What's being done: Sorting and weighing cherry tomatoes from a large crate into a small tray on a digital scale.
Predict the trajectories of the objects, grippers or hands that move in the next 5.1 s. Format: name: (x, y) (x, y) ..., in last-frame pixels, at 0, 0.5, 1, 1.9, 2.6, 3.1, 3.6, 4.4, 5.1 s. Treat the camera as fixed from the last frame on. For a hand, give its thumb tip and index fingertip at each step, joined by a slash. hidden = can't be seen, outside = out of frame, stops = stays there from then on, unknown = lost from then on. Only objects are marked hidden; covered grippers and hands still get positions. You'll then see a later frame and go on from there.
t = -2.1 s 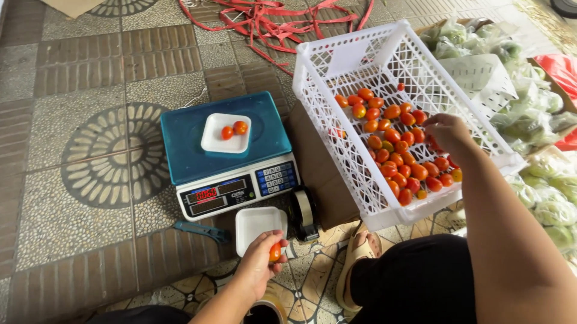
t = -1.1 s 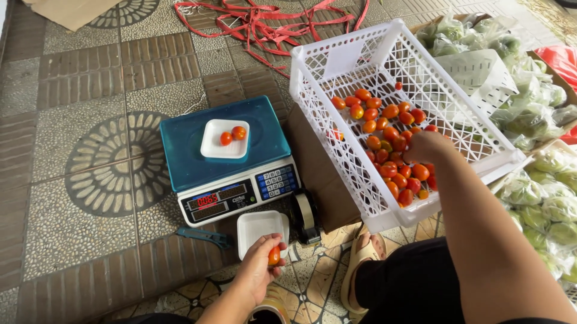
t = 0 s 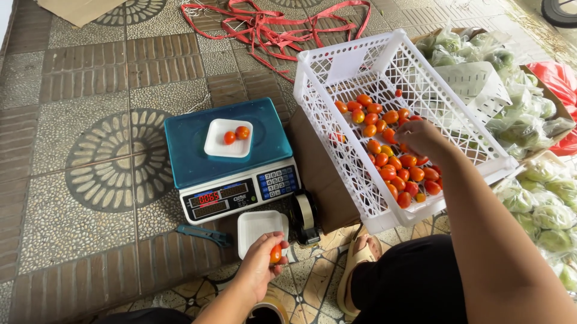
orange-red oval cherry tomato: (275, 254) (274, 253) (275, 250) (278, 239) (264, 223) (271, 219) (270, 225) (268, 237) (273, 239)
yellow-green cherry tomato: (388, 150) (387, 138) (387, 126) (343, 148) (362, 130) (406, 112) (412, 125) (419, 142) (419, 142)
brownish-orange cherry tomato: hidden hidden hidden (371, 171) (391, 166) (426, 139) hidden hidden hidden
left hand: (280, 239)/(285, 237) (276, 238)/(282, 235) (275, 237)/(281, 232) (277, 224)/(281, 220) (255, 214)/(266, 204) (267, 218)/(268, 207) (274, 229)/(275, 215) (266, 238)/(273, 222) (275, 241)/(279, 224)
right hand: (398, 139)/(394, 140) (404, 148)/(375, 138) (387, 129)/(389, 120) (351, 161)/(340, 142) (372, 127)/(363, 131) (407, 109)/(407, 110) (413, 150)/(411, 147) (378, 163)/(385, 160) (393, 126)/(383, 111)

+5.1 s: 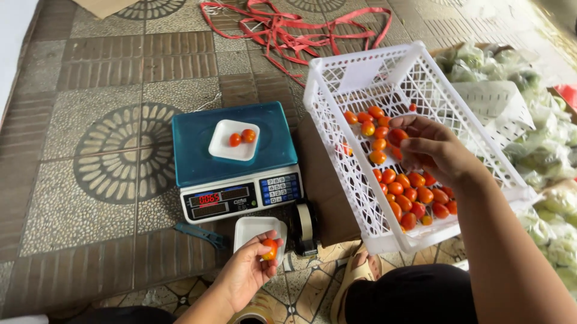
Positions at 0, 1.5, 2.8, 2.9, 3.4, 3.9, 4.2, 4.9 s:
orange-red oval cherry tomato: (269, 249) (263, 258) (254, 253) (254, 253) (257, 254) stops
red oval cherry tomato: (398, 138) (362, 171) hidden hidden hidden hidden hidden hidden
small red-orange cherry tomato: hidden hidden hidden hidden (392, 150) (404, 133) (397, 135) hidden
left hand: (270, 252)/(276, 234) (269, 246)/(276, 238) (256, 238)/(263, 233) (256, 237)/(263, 234) (260, 239)/(266, 235) stops
right hand: (403, 145)/(393, 128) (377, 160)/(344, 161) (374, 198)/(384, 188) (377, 199)/(380, 187) (390, 163)/(382, 147) (411, 124)/(392, 143) (401, 132)/(391, 143) (396, 204)/(395, 205)

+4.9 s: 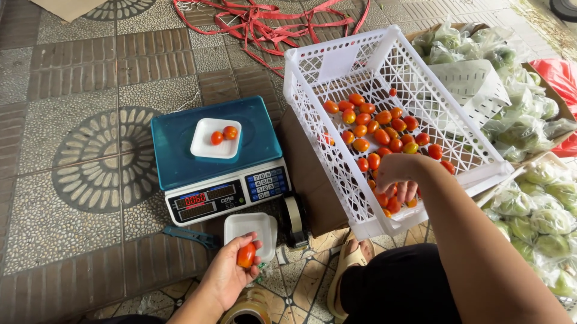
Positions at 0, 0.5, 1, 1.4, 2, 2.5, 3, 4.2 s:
orange-red oval cherry tomato: (246, 255) (243, 253) (246, 254) (247, 253) (248, 255) (256, 256) (218, 152) (218, 143)
orange oval cherry tomato: hidden hidden (376, 127) (377, 116) (330, 169) (274, 228) hidden hidden
left hand: (249, 239)/(254, 235) (246, 238)/(253, 233) (250, 237)/(255, 234) (252, 238)/(257, 233) (254, 235)/(257, 240) (264, 219)/(272, 232) (209, 144)/(219, 153) (241, 303)/(231, 309)
right hand: (380, 192)/(380, 194) (374, 176)/(368, 175) (375, 138)/(375, 123) (386, 105)/(379, 122) (341, 188)/(339, 159) (271, 229)/(272, 219) (340, 163)/(340, 132) (406, 137)/(407, 128)

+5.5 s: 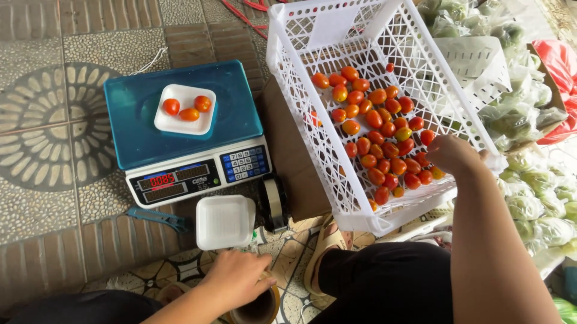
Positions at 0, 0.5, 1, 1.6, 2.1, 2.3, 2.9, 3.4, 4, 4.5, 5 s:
red oval cherry tomato: hidden hidden hidden hidden hidden hidden (386, 123) (387, 139) hidden hidden hidden
left hand: (275, 282)/(260, 275) (271, 286)/(259, 278) (271, 285)/(259, 277) (270, 285)/(258, 275) (269, 285)/(256, 277) (269, 285)/(255, 277) (271, 285)/(258, 275) (269, 285)/(257, 274) (267, 285)/(254, 275) (268, 285)/(258, 273) (261, 283)/(251, 275)
right hand: (429, 156)/(428, 154) (427, 158)/(436, 158) (405, 157)/(396, 158) (390, 159)/(397, 162) (384, 164)/(396, 168) (374, 170)/(388, 176) (403, 119)/(379, 126) (383, 138)/(384, 148) (405, 133)/(407, 136) (349, 132)/(336, 117) (329, 110)/(319, 100)

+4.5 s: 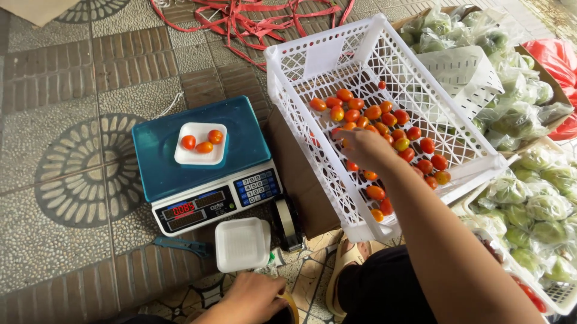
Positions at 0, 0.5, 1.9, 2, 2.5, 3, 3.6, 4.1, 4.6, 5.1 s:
red-orange cherry tomato: hidden hidden hidden hidden hidden hidden (366, 137) (375, 119) (375, 123) (390, 148)
right hand: (348, 149)/(334, 137) (327, 132)/(318, 123) (351, 138)/(349, 138) (347, 128)/(344, 117) (412, 151)/(407, 145) (381, 154)/(374, 155) (374, 139)/(368, 133) (385, 125)/(380, 112) (384, 120)/(377, 115) (387, 142)/(387, 150)

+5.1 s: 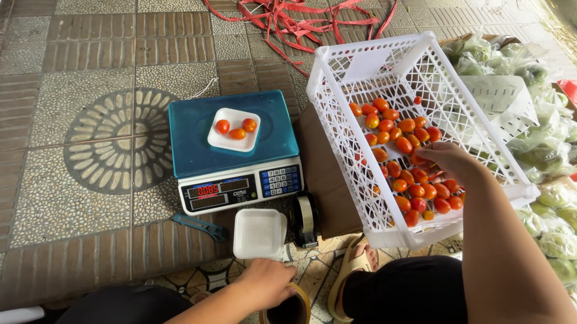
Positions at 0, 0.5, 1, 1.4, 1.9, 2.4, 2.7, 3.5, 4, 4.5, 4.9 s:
round orange cherry tomato: hidden hidden hidden hidden hidden hidden hidden hidden hidden (438, 175) (414, 148)
left hand: (296, 293)/(284, 281) (293, 294)/(282, 283) (295, 294)/(284, 282) (293, 294)/(284, 282) (294, 294)/(284, 283) (295, 295)/(283, 282) (295, 293)/(283, 281) (295, 293)/(283, 281) (294, 293)/(284, 280) (294, 292)/(283, 282) (305, 280)/(293, 274)
right hand: (417, 152)/(416, 160) (443, 158)/(438, 163) (430, 204)/(431, 212) (418, 185)/(416, 187) (448, 191)/(452, 195) (445, 192)/(444, 199) (450, 184)/(445, 184) (461, 183)/(458, 189) (441, 194)/(434, 181) (439, 188)/(437, 182) (404, 168)/(415, 143)

